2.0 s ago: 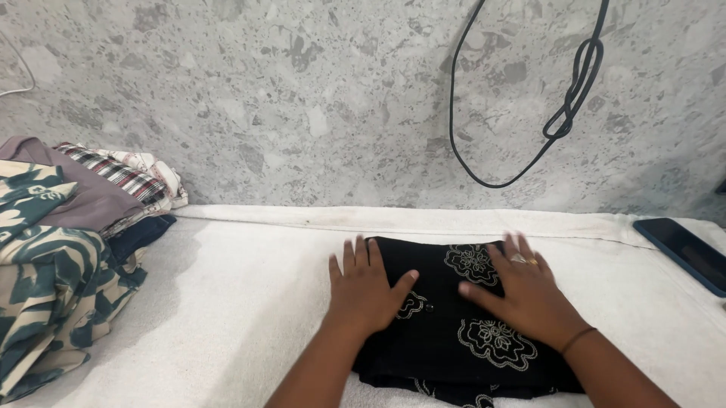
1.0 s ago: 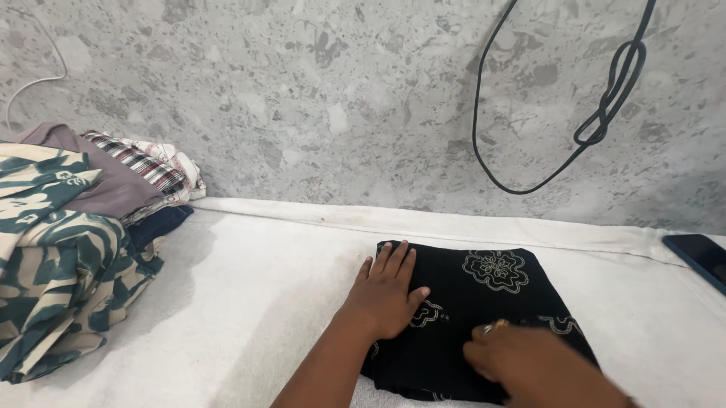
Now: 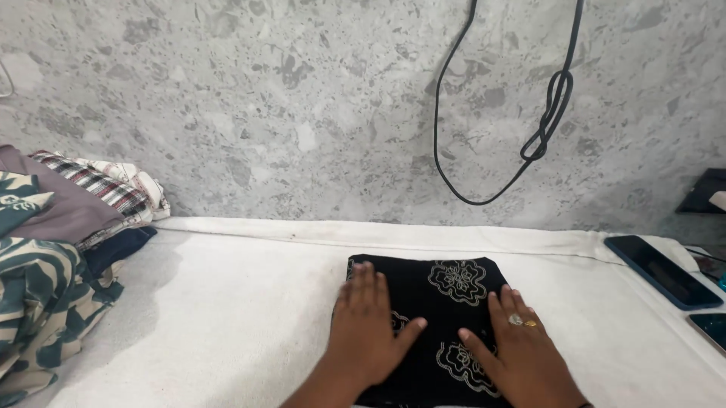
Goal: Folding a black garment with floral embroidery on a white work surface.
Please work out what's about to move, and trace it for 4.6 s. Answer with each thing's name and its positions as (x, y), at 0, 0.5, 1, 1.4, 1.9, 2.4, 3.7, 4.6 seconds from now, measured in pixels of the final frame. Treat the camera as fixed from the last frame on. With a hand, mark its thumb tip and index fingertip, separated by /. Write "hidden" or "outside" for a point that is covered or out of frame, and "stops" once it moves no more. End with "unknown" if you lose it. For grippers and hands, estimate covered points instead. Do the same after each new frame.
left hand: (421, 320)/(379, 275) (384, 300)/(351, 292) (385, 294)/(367, 256) (434, 305)/(405, 270) (433, 301)/(403, 264) (439, 326)/(401, 280) (387, 286)/(351, 260) (430, 311)/(406, 271)
right hand: (471, 337)/(495, 295) (464, 296)/(466, 266) (453, 297)/(457, 272) (451, 306)/(455, 278) (471, 298)/(476, 269) (483, 325)/(507, 288) (502, 262)/(497, 266) (442, 307)/(449, 274)

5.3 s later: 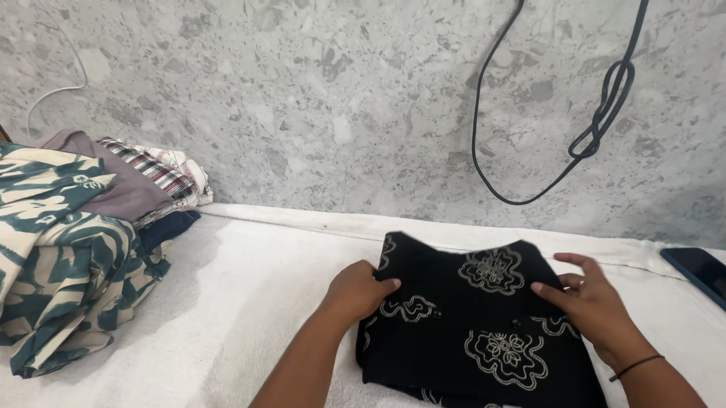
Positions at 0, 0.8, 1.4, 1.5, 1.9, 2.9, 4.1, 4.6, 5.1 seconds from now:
black shirt with floral embroidery: (473, 324) (458, 322) (467, 323) (469, 330) (471, 326) (452, 331) (455, 336) stops
left hand: (399, 286)/(374, 290) (452, 319)/(430, 274) (446, 302)/(439, 268) (444, 302)/(429, 266) (394, 281)/(364, 287) (340, 291)/(361, 288) (434, 366)/(424, 301) (368, 314)/(339, 285) (391, 313)/(355, 359)
right hand: (535, 291)/(551, 268) (469, 314)/(466, 277) (491, 295)/(486, 270) (494, 297)/(490, 273) (539, 286)/(557, 274) (562, 369)/(533, 349) (506, 302)/(503, 286) (521, 281)/(506, 282) (461, 274)/(480, 281)

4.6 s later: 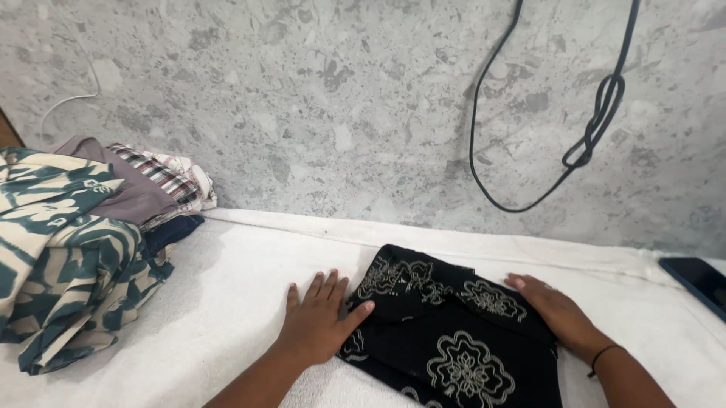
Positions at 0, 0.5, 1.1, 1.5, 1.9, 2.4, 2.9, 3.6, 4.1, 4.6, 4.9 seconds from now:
black shirt with floral embroidery: (454, 335) (451, 330) (531, 301) (549, 316) (523, 314) (511, 315) stops
left hand: (369, 305)/(342, 279) (391, 305)/(356, 349) (445, 252)/(412, 244) (491, 304)/(451, 272) (444, 296)/(423, 256) (514, 296)/(484, 264) (470, 267)/(436, 230) (463, 277)/(428, 247) (487, 291)/(461, 252) (513, 329)/(492, 277) (495, 309)/(457, 262)
right hand: (522, 278)/(509, 279) (462, 269)/(481, 277) (576, 286)/(565, 284) (575, 303)/(566, 309) (557, 306)/(592, 299) (522, 305)/(521, 274) (556, 283)/(569, 263) (528, 290)/(529, 262) (531, 288)/(531, 262) (517, 314)/(510, 286) (545, 317)/(529, 286)

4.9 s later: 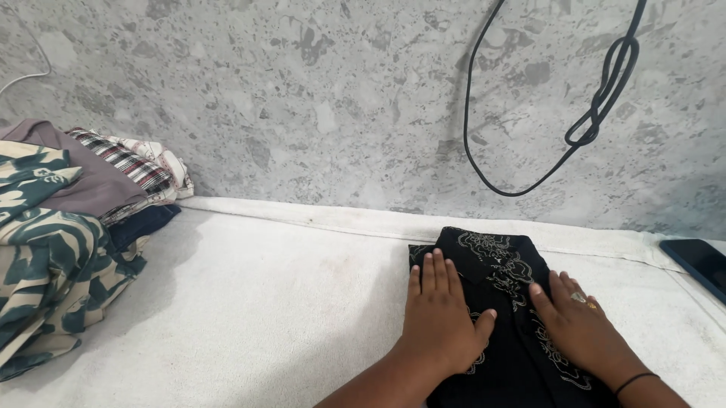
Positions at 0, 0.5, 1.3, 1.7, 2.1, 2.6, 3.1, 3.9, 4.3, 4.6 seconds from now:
black shirt with floral embroidery: (504, 320) (504, 320) (504, 320) (504, 320) (504, 320) (530, 335) (542, 260) (500, 323) stops
left hand: (492, 312)/(451, 261) (497, 315)/(464, 263) (495, 303)/(469, 254) (508, 318)/(472, 252) (493, 376)/(474, 260) (461, 284)/(427, 296) (461, 248)/(456, 229) (495, 308)/(489, 275) (489, 328)/(439, 271) (486, 292)/(473, 255)
right hand: (543, 314)/(527, 282) (526, 318)/(510, 288) (537, 289)/(539, 260) (523, 310)/(524, 260) (548, 358)/(549, 270) (557, 286)/(570, 307) (606, 279)/(601, 256) (522, 311)/(509, 276) (521, 320)/(535, 289) (522, 293)/(516, 266)

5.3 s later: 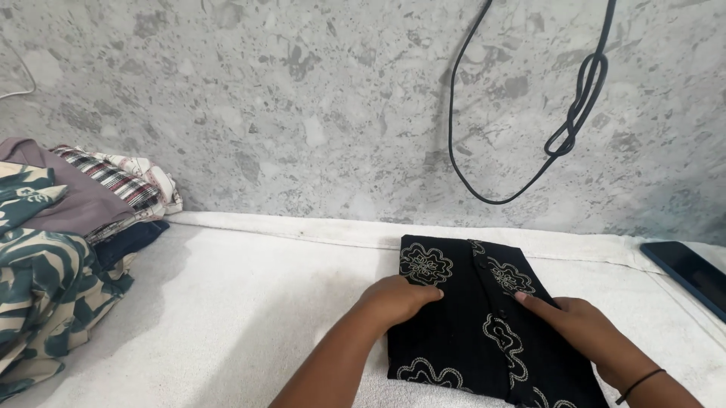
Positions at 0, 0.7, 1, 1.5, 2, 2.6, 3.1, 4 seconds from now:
black shirt with floral embroidery: (482, 321) (557, 248) (486, 321) (482, 327) stops
left hand: (436, 294)/(412, 307) (434, 273)/(430, 249) (416, 288)/(427, 298) (395, 279)/(389, 254) (391, 276)/(387, 250) (387, 280)/(371, 251) (455, 316)/(430, 268) (439, 304)/(402, 264)
right hand: (524, 301)/(541, 329) (551, 299)/(561, 276) (549, 308)/(546, 304) (545, 302)/(539, 273) (549, 298)/(542, 271) (623, 303)/(624, 292) (501, 310)/(517, 278) (525, 313)/(539, 282)

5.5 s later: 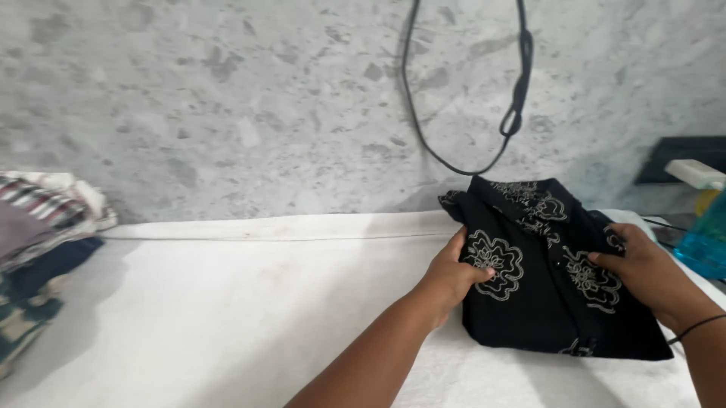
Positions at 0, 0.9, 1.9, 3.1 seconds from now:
black shirt with floral embroidery: (547, 272) (551, 273) (561, 283) (618, 283)
left hand: (494, 275)/(470, 228) (549, 265)/(514, 226) (524, 280)/(473, 251) (604, 289)/(569, 236)
right hand: (590, 260)/(598, 238) (559, 246)/(572, 219) (593, 268)/(624, 272) (632, 256)/(680, 250)

